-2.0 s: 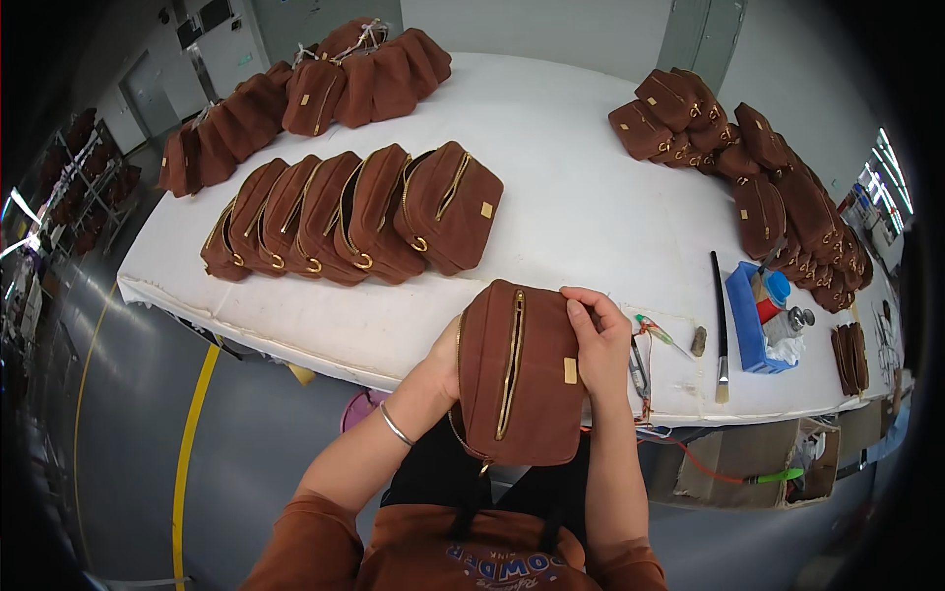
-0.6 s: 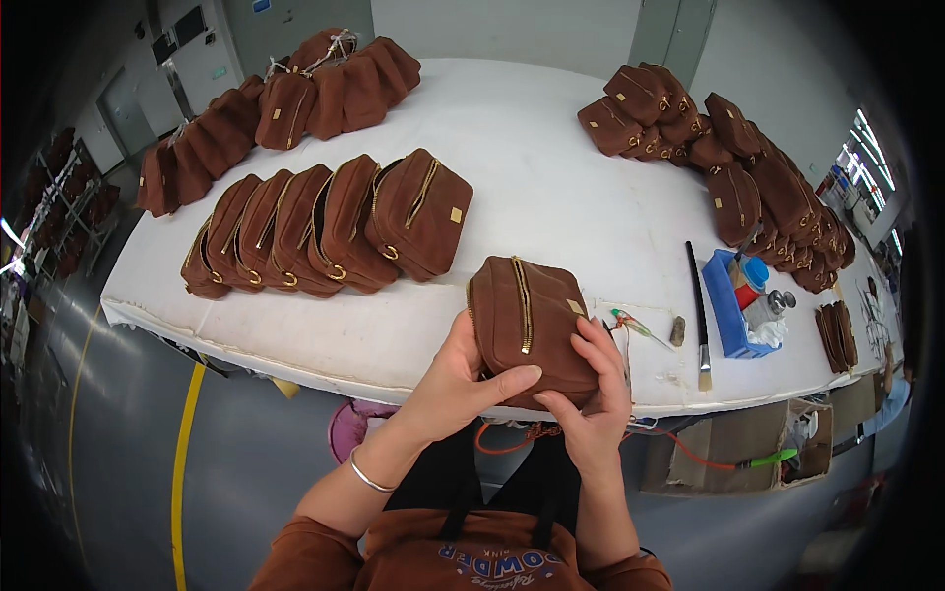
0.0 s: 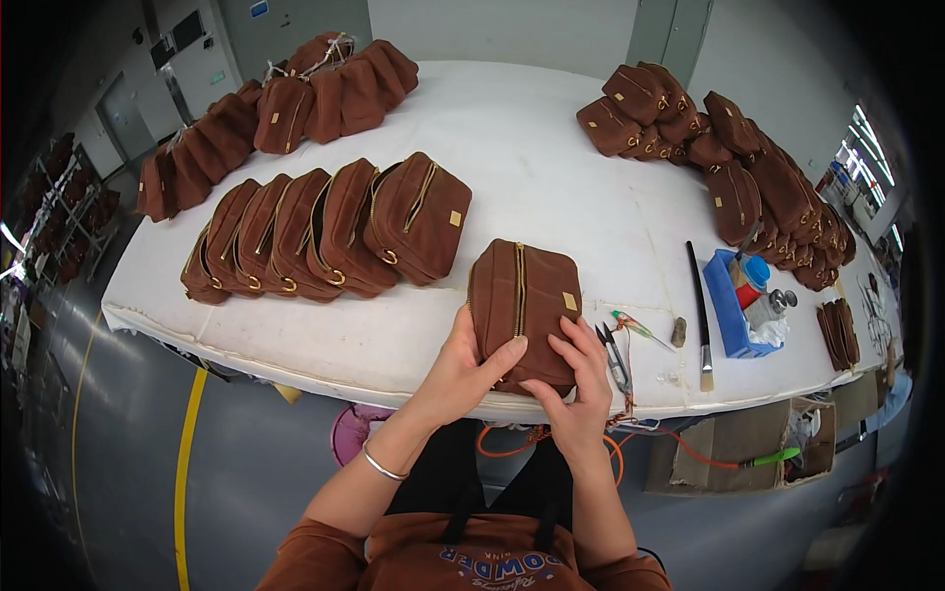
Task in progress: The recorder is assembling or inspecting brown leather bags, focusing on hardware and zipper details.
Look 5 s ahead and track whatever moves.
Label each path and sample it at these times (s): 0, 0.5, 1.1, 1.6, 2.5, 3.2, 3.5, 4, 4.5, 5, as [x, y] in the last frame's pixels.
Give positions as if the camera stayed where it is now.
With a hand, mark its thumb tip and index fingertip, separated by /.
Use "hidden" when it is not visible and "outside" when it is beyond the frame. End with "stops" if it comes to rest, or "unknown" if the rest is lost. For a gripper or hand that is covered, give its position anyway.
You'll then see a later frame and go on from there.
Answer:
metal thread snips: [614, 358] [614, 358] [614, 358] [614, 358] [609, 347] [560, 386] [543, 388] [542, 384] [541, 380] [531, 376]
left hand: [521, 341]/[505, 293] [516, 322]/[516, 291] [524, 326]/[520, 294] [509, 336]/[479, 298] [506, 383]/[508, 370] [508, 371]/[506, 370] [506, 373]/[506, 372] [508, 376]/[506, 374] stops
right hand: [525, 384]/[553, 339] [524, 369]/[538, 335] [544, 368]/[549, 363] [545, 370]/[551, 368] [609, 359]/[616, 341] [551, 395]/[556, 361] [538, 400]/[544, 369] [540, 396]/[546, 368] stops

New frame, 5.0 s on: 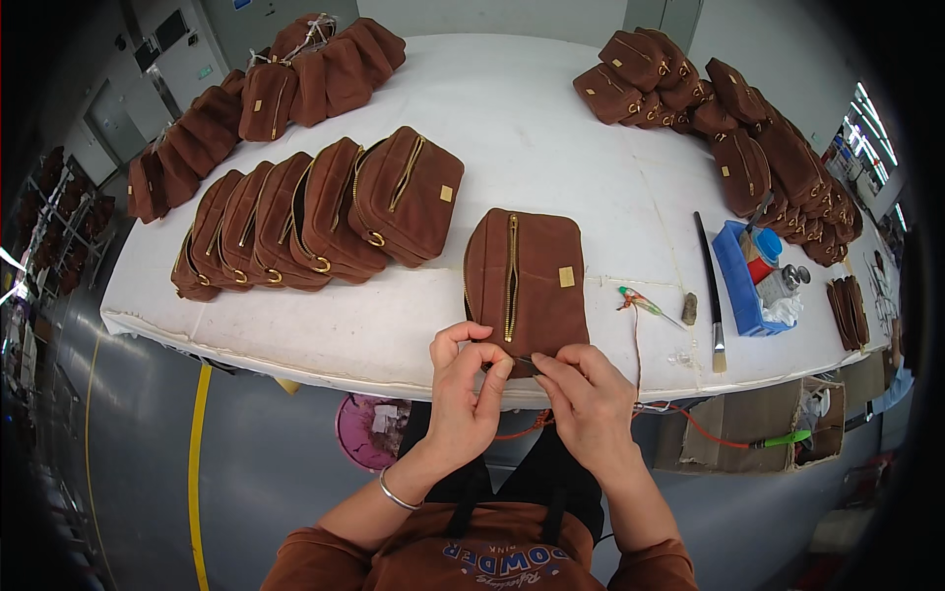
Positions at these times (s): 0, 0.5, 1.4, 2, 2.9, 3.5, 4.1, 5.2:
brown leather zipper bag: [526, 288] [526, 289] [525, 294] [553, 280] [557, 261] [536, 255] [548, 277] [566, 279]
metal thread snips: [532, 363] [527, 363] [619, 371] [654, 328] [633, 305] [622, 292] [650, 314] [678, 311]
left hand: [506, 366]/[502, 365] [506, 366]/[502, 365] [367, 436]/[360, 415] [523, 332]/[516, 326] [501, 222]/[525, 240] [487, 233]/[513, 254] [488, 235]/[519, 239] [532, 264]/[545, 253]
right hand: [546, 379]/[544, 356] [554, 382]/[541, 357] [591, 360]/[608, 328] [637, 317]/[624, 288] [621, 273]/[611, 244] [601, 275]/[589, 269] [628, 303]/[615, 281] [657, 292]/[637, 269]

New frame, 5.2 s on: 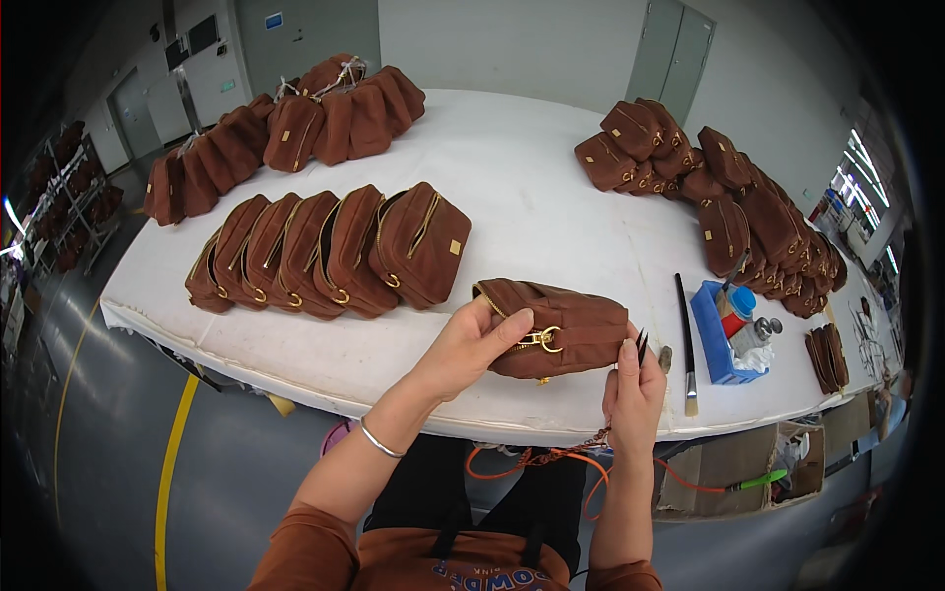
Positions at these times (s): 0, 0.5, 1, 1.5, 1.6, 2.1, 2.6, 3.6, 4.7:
brown leather zipper bag: [554, 328] [510, 323] [517, 340] [529, 329] [525, 333] [528, 323] [527, 326] [515, 347] [532, 357]
metal thread snips: [641, 349] [627, 346] [632, 363] [624, 370] [616, 366] [602, 378] [617, 377] [575, 380] hidden
green-capped awl: [624, 356] [624, 356] [624, 356] [624, 356] [624, 356] [624, 356] [624, 356] [659, 336] [638, 381]
left hand: [527, 312]/[537, 304] [418, 282]/[467, 280] [445, 301]/[480, 293] [450, 290]/[491, 284] [443, 280]/[489, 276] [504, 292]/[527, 292] [497, 307]/[513, 296] [496, 339]/[499, 301] [531, 366]/[530, 328]
right hand: [631, 341]/[615, 321] [617, 345]/[605, 328] [614, 370]/[615, 333] [600, 367]/[607, 341] [604, 364]/[600, 351] [589, 371]/[572, 368] [598, 375]/[589, 362] [658, 352]/[660, 345] [590, 369]/[593, 359]

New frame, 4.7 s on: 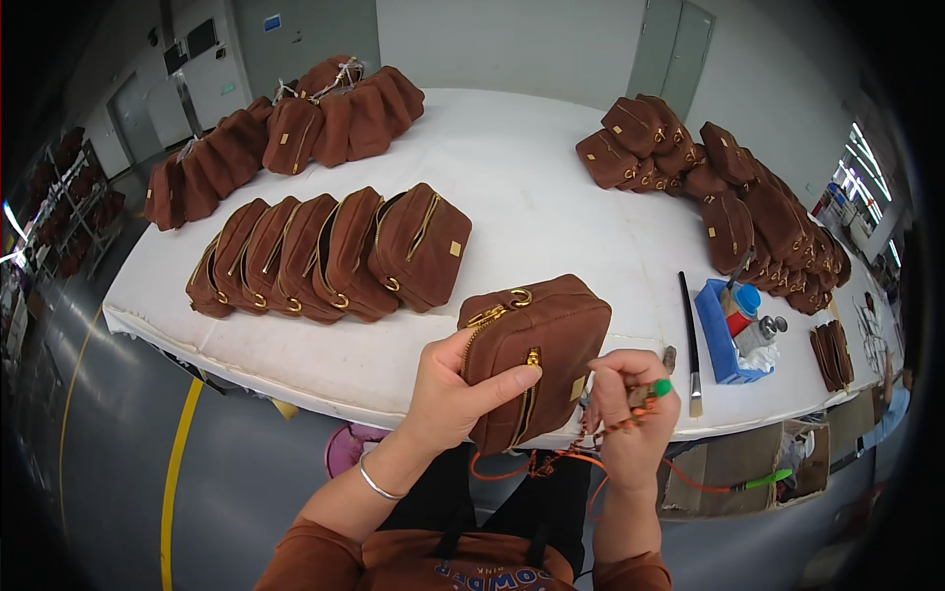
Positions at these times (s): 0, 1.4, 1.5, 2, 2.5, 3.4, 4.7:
brown leather zipper bag: [534, 362] [537, 365] [541, 364] [547, 367] [551, 367] [516, 410] [532, 389]
green-capped awl: [642, 387] [638, 421] [609, 427] [597, 447] [580, 423] [641, 385] [641, 373]
left hand: [533, 372]/[532, 332] [536, 367]/[533, 327] [541, 375]/[538, 334] [550, 386]/[550, 345] [550, 388]/[550, 346] [537, 383]/[555, 348] [469, 344]/[487, 342]
right hand: [593, 374]/[597, 364] [581, 378]/[592, 369] [554, 380]/[569, 362] [565, 377]/[557, 358] [545, 373]/[562, 357] [600, 362]/[618, 332] [609, 365]/[604, 352]

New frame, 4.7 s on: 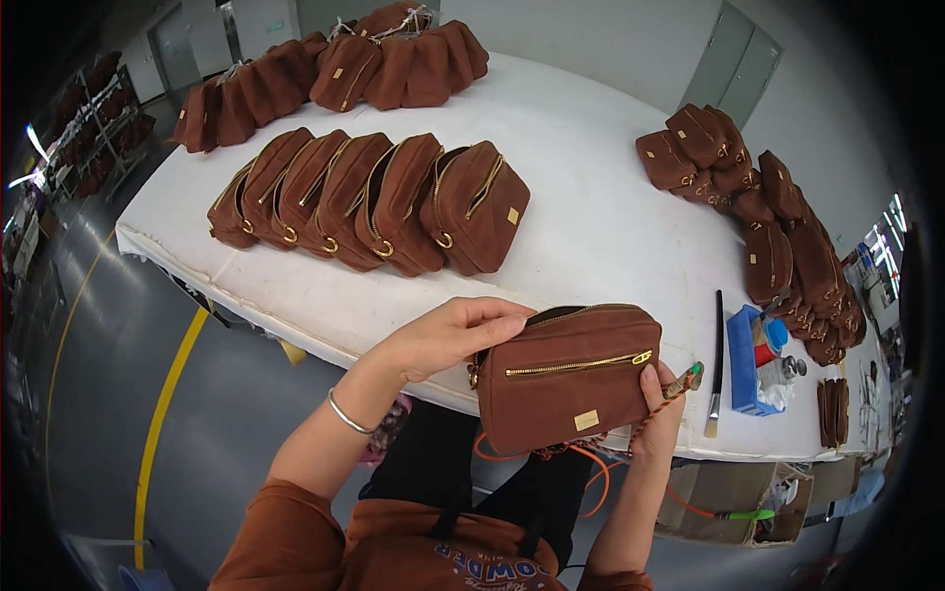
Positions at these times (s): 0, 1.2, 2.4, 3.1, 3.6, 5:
brown leather zipper bag: [569, 378] [526, 401] [537, 436] [534, 458] [542, 454] [525, 201]
green-capped awl: [681, 384] [702, 428] [649, 422] [605, 489] [665, 457] [658, 329]
left hand: [520, 320]/[534, 321] [541, 346]/[559, 288] [553, 380]/[555, 365] [553, 386]/[559, 386] [555, 377]/[561, 375] [509, 221]/[486, 211]
right hand: [646, 368]/[640, 353] [715, 398]/[677, 385] [604, 401]/[616, 398] [580, 421]/[585, 423] [606, 427]/[617, 420] [653, 342]/[661, 329]

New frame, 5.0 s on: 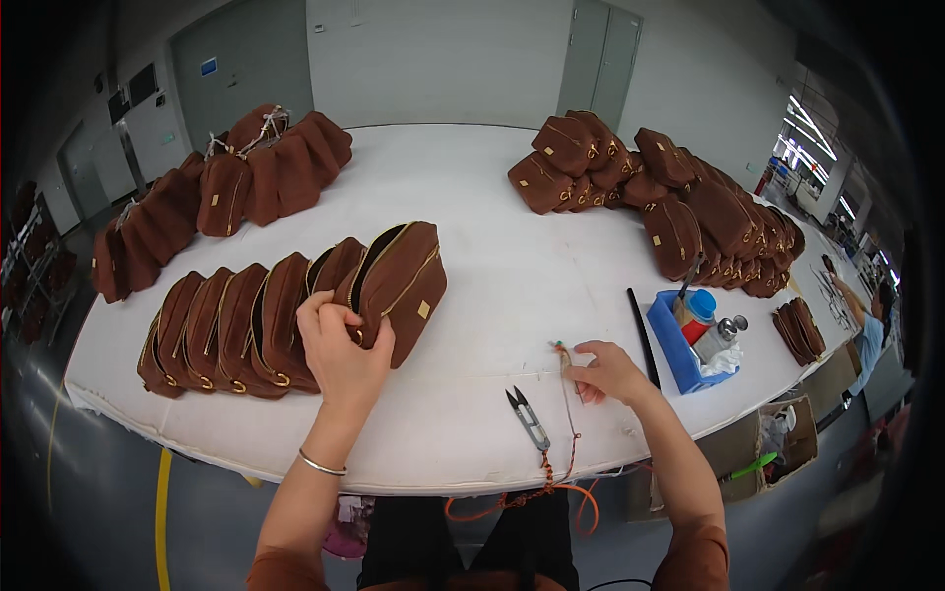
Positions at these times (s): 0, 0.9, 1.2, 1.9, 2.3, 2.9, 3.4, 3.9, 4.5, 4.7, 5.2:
brown leather zipper bag: [396, 291] [335, 305] [330, 305] [343, 295] stops
brown leather zipper bag: [565, 145] [559, 145] [557, 147] [503, 186] [466, 493] [405, 520] [397, 520] [404, 525] [408, 516] [410, 514] [422, 515]
left hand: [380, 321]/[353, 323] [297, 324]/[286, 343] [291, 323]/[279, 330] [334, 296]/[316, 269] [454, 391]/[432, 351] [393, 441]/[368, 396] [393, 460]/[372, 418] [405, 471]/[382, 426] [416, 457]/[374, 413] [414, 449]/[385, 416] [428, 459]/[420, 449]
right hand: [571, 371]/[578, 352] [577, 136]/[591, 131] [581, 141]/[590, 134] [541, 158]/[532, 142] [482, 371]/[446, 352] [433, 470]/[430, 406] [447, 469]/[437, 416] [460, 474]/[449, 415] [451, 471]/[436, 455] [452, 481]/[437, 466] [470, 451]/[455, 446]

